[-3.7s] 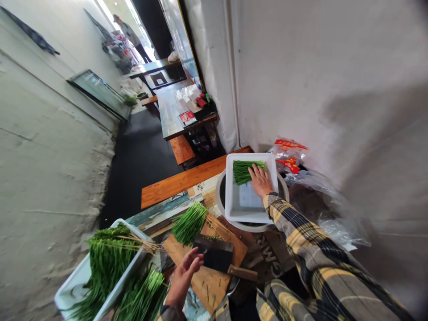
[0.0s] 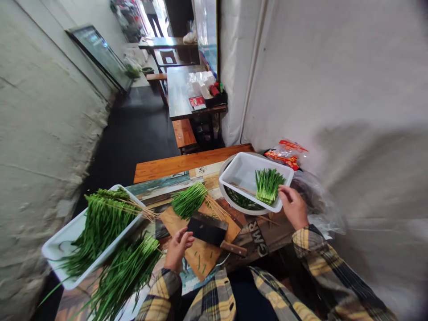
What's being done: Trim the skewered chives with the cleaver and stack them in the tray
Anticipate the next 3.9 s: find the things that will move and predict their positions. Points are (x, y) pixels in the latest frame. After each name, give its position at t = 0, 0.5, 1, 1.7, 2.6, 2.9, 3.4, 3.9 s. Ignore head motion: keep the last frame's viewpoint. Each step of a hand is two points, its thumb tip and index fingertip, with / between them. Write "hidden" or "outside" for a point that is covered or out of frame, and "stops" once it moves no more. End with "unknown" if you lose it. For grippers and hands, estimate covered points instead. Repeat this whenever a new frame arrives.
stack of trimmed chive skewers: (268, 185) (266, 186) (260, 187) (256, 187) (260, 186) (260, 186) (263, 183) (264, 182)
left hand: (189, 232)/(188, 229) (189, 236)/(187, 233) (190, 236)/(189, 234) (193, 238)/(191, 236) (197, 233)/(194, 232) (198, 227)/(195, 226) (229, 206)/(225, 204) (223, 212)/(219, 210)
right hand: (282, 194)/(280, 188) (275, 198)/(274, 200) (264, 200)/(263, 202) (264, 191)/(258, 184) (248, 186)/(246, 186) (249, 185)/(248, 187) (244, 184)/(242, 184) (243, 183)/(239, 183)

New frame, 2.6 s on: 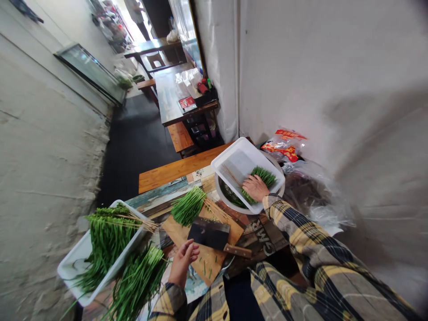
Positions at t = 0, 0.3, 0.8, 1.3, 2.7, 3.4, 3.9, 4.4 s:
cleaver with wooden handle: (215, 236) (215, 236) (215, 236) (215, 236) (215, 236) (216, 241) (225, 252) (236, 244)
left hand: (194, 243)/(194, 241) (195, 238)/(194, 235) (222, 213)/(221, 210) (217, 220)/(215, 217) (190, 250)/(191, 247) (188, 207)/(187, 201) (193, 203)/(191, 199) (197, 209)/(196, 203)
right hand: (245, 187)/(243, 186) (245, 185)/(246, 187) (240, 185)/(239, 185) (239, 184)/(236, 184) (224, 239)/(215, 235) (233, 260)/(224, 250) (244, 278)/(236, 264) (251, 279)/(247, 266)

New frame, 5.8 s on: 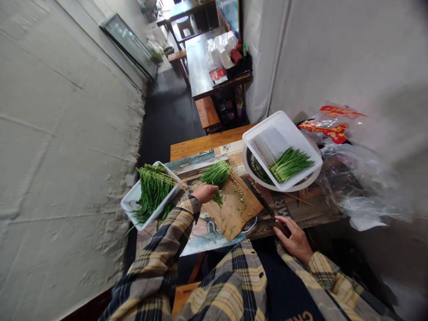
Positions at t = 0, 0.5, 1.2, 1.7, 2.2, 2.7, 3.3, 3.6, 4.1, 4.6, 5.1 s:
cleaver with wooden handle: (265, 204) (258, 202) (243, 211) (249, 212) (252, 213) (249, 207) (245, 206) (243, 206) stops
small bunch of skewered chives: (211, 194) (225, 212) (215, 216) (224, 212) stops
left hand: (214, 196)/(217, 196) (233, 206)/(226, 206) (216, 211)/(219, 212) (225, 203)/(226, 205) (234, 209)/(227, 196) (236, 210)/(227, 197) (233, 211)/(230, 200) stops
right hand: (277, 229)/(275, 218) (272, 221)/(268, 213) (263, 224)/(259, 219) (264, 225)/(262, 224) (267, 229)/(266, 224) (262, 226)/(261, 217) (257, 225)/(254, 217) (255, 226)/(253, 217) (253, 224)/(252, 218) (250, 226)/(249, 222) (250, 222)/(250, 218)

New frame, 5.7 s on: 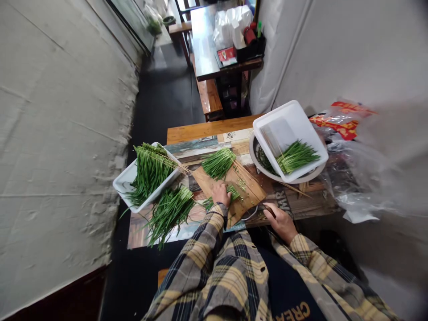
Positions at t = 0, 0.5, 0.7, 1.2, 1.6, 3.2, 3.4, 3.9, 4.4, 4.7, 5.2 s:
cleaver with wooden handle: (250, 193) (241, 194) (239, 195) (242, 191) stops
small bunch of skewered chives: (222, 197) (217, 210) (214, 217) (225, 192) (235, 172) (285, 116) (282, 117) (278, 123) (278, 122) (286, 118) (310, 108)
right hand: (266, 212)/(263, 205) (256, 209)/(255, 202) (255, 211)/(253, 203) (234, 196)/(233, 185) (245, 175)/(240, 167) (287, 130)/(280, 120) (279, 136)/(274, 125) (279, 137)/(277, 136) (275, 136)/(272, 134) (283, 136)/(282, 126) (321, 111)/(314, 109)

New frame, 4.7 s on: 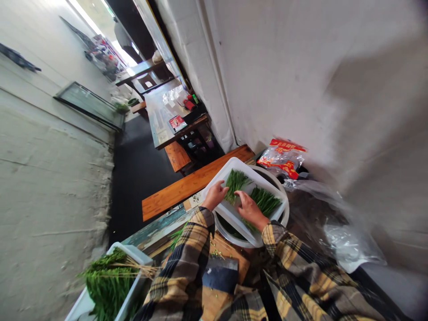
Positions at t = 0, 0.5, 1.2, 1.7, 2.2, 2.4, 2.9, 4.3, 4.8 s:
stack of trimmed chive skewers: (263, 204) (263, 204) (263, 204) (263, 204) (263, 204) (263, 204) (263, 204) (258, 210) (256, 212)
left hand: (227, 189)/(226, 182) (234, 190)/(231, 169) (228, 188)/(228, 180) (232, 195)/(228, 179) (235, 203)/(235, 186) (235, 204)/(234, 189) (237, 201)/(233, 187) unknown
right hand: (238, 205)/(233, 194) (248, 193)/(243, 188) (242, 181)/(241, 184) (245, 184)/(241, 182) (244, 179)/(241, 178) (245, 182)/(243, 179) (251, 184)/(245, 181) (263, 200)/(268, 198) (260, 203)/(266, 203)

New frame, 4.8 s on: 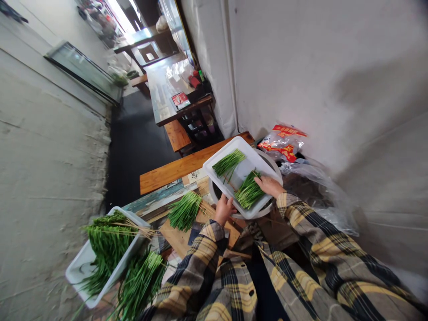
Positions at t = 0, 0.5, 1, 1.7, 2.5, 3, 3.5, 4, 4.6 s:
left hand: (234, 199)/(232, 193) (233, 198)/(232, 192) (233, 198)/(231, 192) (234, 197)/(232, 193) (234, 197)/(230, 193) (232, 198)/(226, 192) (222, 211)/(217, 206) (204, 236)/(204, 230) (180, 223)/(180, 220)
right hand: (256, 180)/(261, 182) (260, 181)/(263, 181) (263, 179)/(264, 181) (255, 196)/(248, 188) (255, 184)/(252, 178) (258, 178)/(256, 173) (229, 178)/(224, 180) (228, 182)/(223, 179) (218, 242)/(215, 241)

